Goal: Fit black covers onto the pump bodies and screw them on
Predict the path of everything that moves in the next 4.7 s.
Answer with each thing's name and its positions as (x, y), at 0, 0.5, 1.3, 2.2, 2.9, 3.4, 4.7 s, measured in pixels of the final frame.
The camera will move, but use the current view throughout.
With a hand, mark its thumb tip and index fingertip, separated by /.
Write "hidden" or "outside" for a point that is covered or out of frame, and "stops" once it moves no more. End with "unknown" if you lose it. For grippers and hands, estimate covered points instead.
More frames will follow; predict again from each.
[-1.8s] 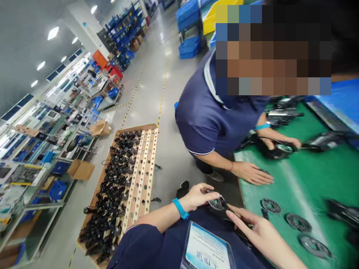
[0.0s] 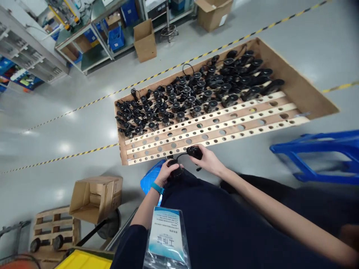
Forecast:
black pump with cover and bundled cord: (174, 167) (138, 148) (124, 144) (124, 146) (125, 146) (123, 144) (131, 130)
left hand: (181, 164)/(179, 164) (149, 150)/(144, 149) (130, 144)/(128, 148) (134, 147)/(129, 149) (136, 149)/(130, 149) (133, 146)/(129, 148) (154, 136)/(151, 133)
right hand: (189, 157)/(190, 149) (135, 144)/(136, 141) (127, 140)/(123, 139) (129, 140)/(130, 144) (137, 140)/(133, 146) (132, 140)/(128, 142) (168, 136)/(168, 133)

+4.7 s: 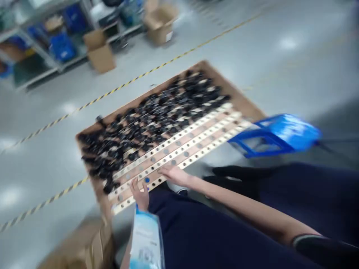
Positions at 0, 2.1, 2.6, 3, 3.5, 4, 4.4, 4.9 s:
black pump with cover and bundled cord: hidden hidden outside outside hidden hidden (320, 261) (127, 194)
left hand: (142, 183)/(136, 178) outside unknown
right hand: (159, 181)/(157, 175) outside outside outside unknown

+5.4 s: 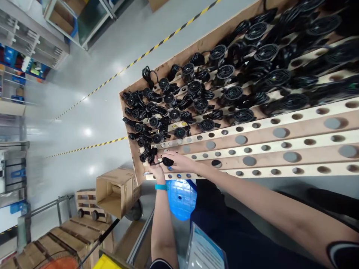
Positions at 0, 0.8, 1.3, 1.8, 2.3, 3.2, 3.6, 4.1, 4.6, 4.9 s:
black pump with cover and bundled cord: (151, 156) (149, 153) (148, 147) (149, 145) (152, 147) (157, 146) hidden hidden hidden hidden
left hand: (155, 154)/(153, 152) (152, 151)/(149, 150) (152, 146)/(149, 146) (154, 144)/(150, 146) (153, 146)/(150, 148) (165, 153)/(159, 151) (233, 174)/(235, 169) unknown
right hand: (171, 165)/(160, 159) (166, 158)/(158, 155) (160, 158)/(159, 152) (166, 155)/(165, 148) (181, 156)/(179, 150) (199, 159)/(192, 157) (237, 180)/(227, 178) outside unknown

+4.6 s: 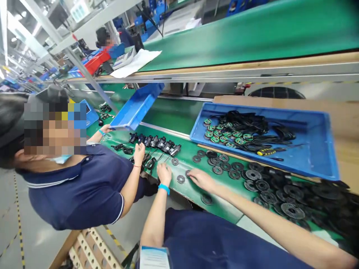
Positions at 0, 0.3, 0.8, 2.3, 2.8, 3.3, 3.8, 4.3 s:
black pump body with green circuit board and cord: (176, 150) (176, 151) (183, 143) hidden (230, 188) (228, 183) (224, 176) (239, 191)
left hand: (173, 165)/(168, 162) (141, 138)/(140, 137) (174, 144)/(177, 146) unknown
right hand: (185, 181)/(184, 176) (170, 154)/(170, 149) (173, 142)/(176, 136) unknown

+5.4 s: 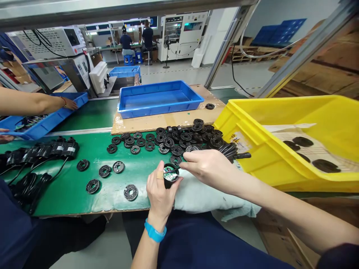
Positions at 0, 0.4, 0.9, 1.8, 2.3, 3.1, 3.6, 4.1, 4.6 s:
round black ribbed cover: (131, 193) (131, 193) (131, 193) (131, 193) (131, 193) (166, 172) stops
left hand: (180, 176)/(162, 161) (180, 177)/(167, 166) (178, 177)/(163, 164) (167, 189)/(145, 174) (138, 190)/(121, 187) (170, 178)/(165, 161) (172, 178)/(169, 162) (178, 179)/(167, 160) (174, 180)/(165, 161)
right hand: (184, 163)/(188, 171) (182, 162)/(189, 170) (178, 164)/(189, 173) (175, 165)/(189, 174) (180, 160)/(188, 173) (180, 163)/(188, 171) (181, 162)/(187, 169) (183, 161)/(186, 168) (183, 160)/(186, 167)

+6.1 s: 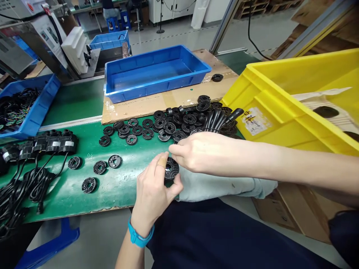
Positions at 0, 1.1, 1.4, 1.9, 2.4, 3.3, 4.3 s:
left hand: (174, 172)/(170, 154) (179, 167)/(175, 159) (179, 166)/(175, 160) (175, 169)/(172, 160) (177, 164)/(174, 158) (180, 167)/(166, 147) (183, 169)/(173, 153)
right hand: (187, 151)/(190, 161) (188, 155)/(189, 164) (188, 156)/(191, 164) (182, 156)/(185, 165) (184, 153)/(182, 160) (190, 161)/(189, 149) (177, 165)/(160, 160)

